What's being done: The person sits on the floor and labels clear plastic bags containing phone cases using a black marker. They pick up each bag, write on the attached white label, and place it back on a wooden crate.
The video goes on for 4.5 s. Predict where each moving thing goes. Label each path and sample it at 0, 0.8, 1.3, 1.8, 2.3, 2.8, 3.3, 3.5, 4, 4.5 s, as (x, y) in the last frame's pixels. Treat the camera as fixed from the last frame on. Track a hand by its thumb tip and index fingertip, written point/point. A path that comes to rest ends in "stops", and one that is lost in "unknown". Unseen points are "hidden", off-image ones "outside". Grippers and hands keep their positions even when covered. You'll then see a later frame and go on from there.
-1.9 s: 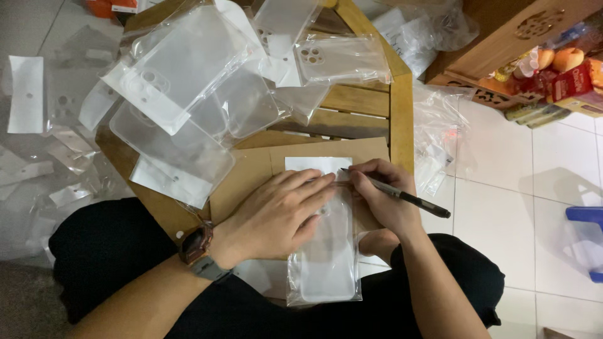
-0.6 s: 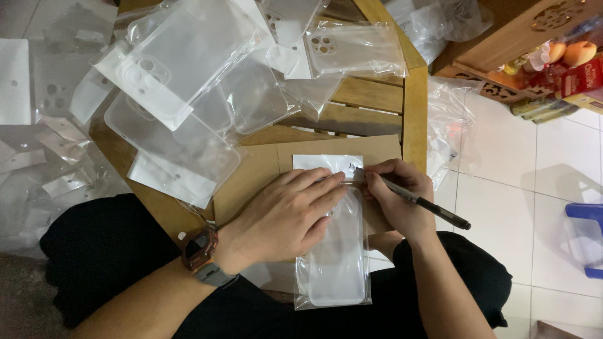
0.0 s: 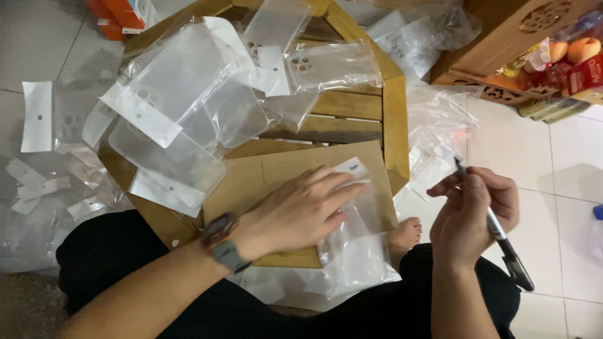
black marker pen: (494, 224) (528, 240) (392, 203) (394, 205) (398, 207) (398, 208) (447, 214) (506, 239) (508, 248) (478, 220)
bagged clear phone case: (322, 68) (356, 195) (310, 251) (310, 248) (310, 248) (309, 248) (312, 246) (397, 208) hidden hidden
bagged clear phone case: (273, 36) (273, 36) (273, 36) (273, 36) (273, 36) (273, 36) (273, 36) (273, 36) (290, 35) (317, 229)
left hand: (346, 217)/(363, 185) (376, 206)/(378, 205) (317, 225)/(320, 201) (323, 228)/(323, 202) (323, 228)/(324, 202) (323, 229)/(324, 201) (326, 232)/(329, 201) (413, 191)/(418, 156) (312, 30)/(309, 23) (341, 207)/(358, 201)
right hand: (473, 175)/(468, 175) (514, 187)/(507, 188) (352, 183)/(350, 180) (349, 189)/(347, 187) (353, 189)/(350, 186) (352, 189)/(351, 186) (417, 173)/(414, 175) (497, 191)/(492, 194) (499, 200)/(493, 202) (453, 175)/(450, 174)

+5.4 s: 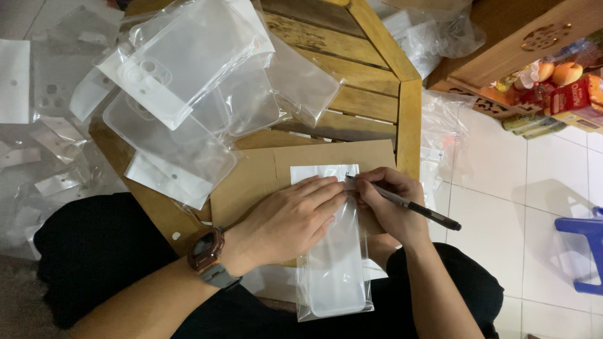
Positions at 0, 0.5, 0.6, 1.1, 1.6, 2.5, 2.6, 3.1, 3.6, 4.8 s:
black marker pen: (405, 202) (408, 204) (406, 203) (409, 205) (511, 252) (435, 222) (420, 212) (412, 211) stops
bagged clear phone case: (331, 242) (331, 242) (331, 242) (331, 242) (412, 220) hidden hidden hidden hidden hidden
bagged clear phone case: (300, 81) (300, 81) (300, 81) (300, 81) (300, 81) (325, 202) (324, 205) (326, 245) stops
left hand: (330, 222)/(342, 196) (331, 220)/(343, 195) (330, 220)/(343, 195) (330, 222)/(344, 195) (403, 192)/(416, 168) (335, 227)/(345, 190) (329, 215)/(341, 172) (329, 249)/(339, 194) stops
right hand: (362, 182)/(360, 179) (366, 182)/(363, 180) (366, 182)/(363, 180) (369, 181)/(366, 180) (509, 204)/(502, 206) (399, 187)/(396, 185) (381, 183)/(377, 180) (370, 184)/(367, 180) (362, 187)/(360, 185) (368, 186)/(366, 185)

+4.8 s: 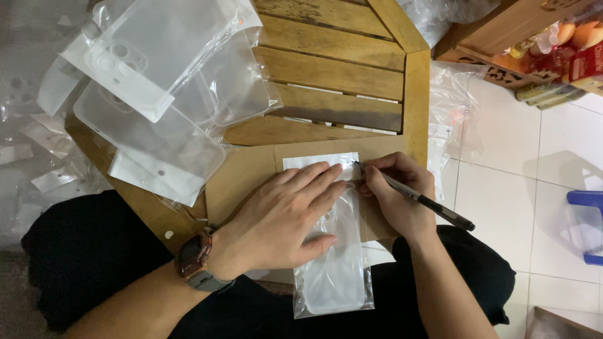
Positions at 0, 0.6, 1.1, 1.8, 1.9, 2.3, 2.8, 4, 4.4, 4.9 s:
black marker pen: (416, 196) (570, 228) (511, 239) (415, 175) (403, 170) (406, 171) (408, 174) (519, 215) (521, 229) (422, 177)
bagged clear phone case: (329, 235) (463, 178) hidden hidden hidden hidden hidden hidden hidden hidden
bagged clear phone case: (158, 43) (158, 43) (172, 50) (322, 213) (323, 219) (323, 218) (322, 219) (360, 217) hidden hidden
bagged clear phone case: (134, 121) (134, 121) (134, 121) (134, 121) (134, 121) (134, 121) (134, 121) (134, 121) (134, 121) (114, 160)
left hand: (332, 240)/(338, 184) (433, 176)/(444, 112) (215, 23)/(229, 3) (314, 201)/(325, 162) (318, 210)/(327, 168) (322, 213)/(331, 167) (321, 213)/(331, 167) (363, 204)/(381, 156) (332, 132)/(320, 65) (143, 181)/(65, 117)
right hand: (372, 169)/(369, 168) (572, 194)/(553, 186) (506, 188)/(497, 189) (375, 150)/(370, 147) (361, 148)/(356, 146) (358, 152)/(354, 149) (361, 152)/(358, 150) (510, 168)/(498, 169) (521, 200)/(506, 196) (390, 147)/(385, 146)

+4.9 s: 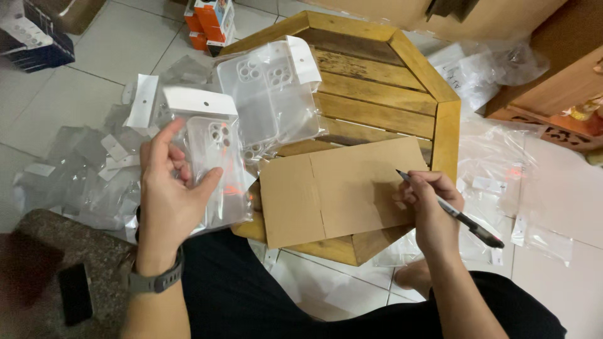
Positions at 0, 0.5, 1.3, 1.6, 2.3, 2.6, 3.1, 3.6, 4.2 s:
black marker pen: (450, 209) (458, 217) (435, 215) (439, 218) (439, 219) (470, 227) (589, 267) (528, 256) (437, 206)
bagged clear phone case: (209, 158) (320, 224) (356, 249) (356, 251) (358, 253) (357, 249) (512, 211) hidden hidden
bagged clear phone case: (247, 98) (247, 98) (247, 98) (247, 98) (247, 98) (247, 98) (247, 98) (242, 69) (349, 226)
left hand: (224, 175)/(191, 127) (340, 214)/(359, 191) (360, 232)/(363, 197) (360, 232)/(364, 197) (359, 232)/(363, 197) (360, 229)/(367, 193) (405, 123)/(394, 80) (251, 98)/(245, 38) (352, 209)/(357, 185)
right hand: (421, 179)/(416, 178) (418, 187)/(414, 185) (394, 193)/(392, 192) (395, 193)/(393, 192) (397, 191)/(396, 193) (438, 190)/(434, 190) (587, 251)/(562, 241) (512, 200)/(506, 204) (396, 181)/(393, 179)

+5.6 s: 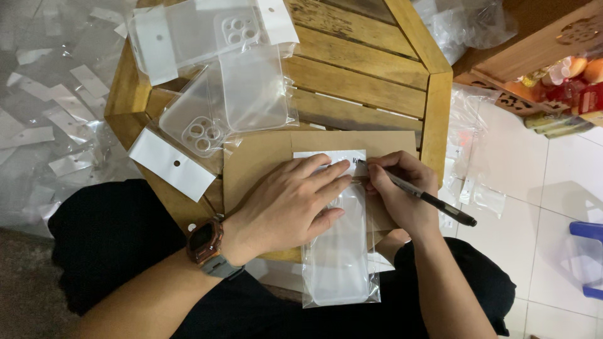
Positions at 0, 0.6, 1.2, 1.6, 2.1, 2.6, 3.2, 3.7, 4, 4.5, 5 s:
black marker pen: (418, 193) (459, 207) (528, 267) (498, 248) (430, 190) (423, 186) (423, 187) (426, 189) (431, 194) (533, 272) (491, 244)
bagged clear phone case: (217, 34) (217, 34) (238, 35) (430, 140) (345, 219) (341, 223) (341, 223) (341, 223) (342, 224) (512, 190) hidden
bagged clear phone case: (248, 61) (248, 61) (248, 61) (248, 61) (248, 61) (248, 61) (248, 61) (248, 61) (248, 61) (248, 61) (275, 35)
left hand: (340, 215)/(346, 181) (340, 211)/(351, 178) (264, 42)/outside (316, 110)/(304, 26) (336, 205)/(354, 168) (340, 219)/(353, 175) (340, 219)/(353, 177) (340, 220)/(353, 177) (341, 220)/(354, 175) (456, 158)/(464, 92) (257, 96)/(253, 48)
right hand: (375, 166)/(372, 165) (429, 167)/(425, 168) (530, 227)/(518, 224) (483, 196)/(477, 198) (391, 161)/(387, 159) (378, 163)/(374, 160) (382, 164)/(379, 162) (382, 162)/(380, 162) (394, 163)/(391, 164) (540, 231)/(533, 228) (473, 193)/(473, 191)

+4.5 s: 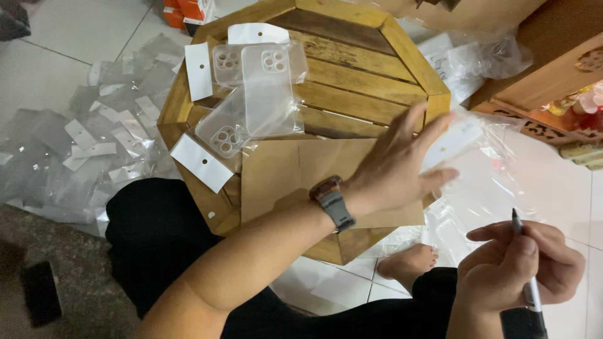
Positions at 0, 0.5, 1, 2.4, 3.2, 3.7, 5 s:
black marker pen: (529, 281) (487, 251) (459, 221) (422, 200) (447, 208) (523, 279) (411, 196)
bagged clear phone case: (268, 82) (283, 64) (334, 194) (340, 229) (340, 228) (468, 187) hidden
bagged clear phone case: (245, 66) (245, 66) (245, 66) (245, 66) (245, 66) (245, 66) (320, 213)
left hand: (443, 165)/(444, 106) (269, 111)/(265, 73) (341, 192)/(370, 181) (342, 222)/(354, 186) (343, 220)/(356, 183) (432, 132)/(428, 83) (344, 208)/(348, 179)
right hand: (533, 237)/(529, 236) (467, 201)/(467, 200) (426, 181)/(424, 179) (380, 177)/(378, 176) (412, 176)/(408, 177) (527, 242)/(519, 240) (370, 175)/(367, 173)

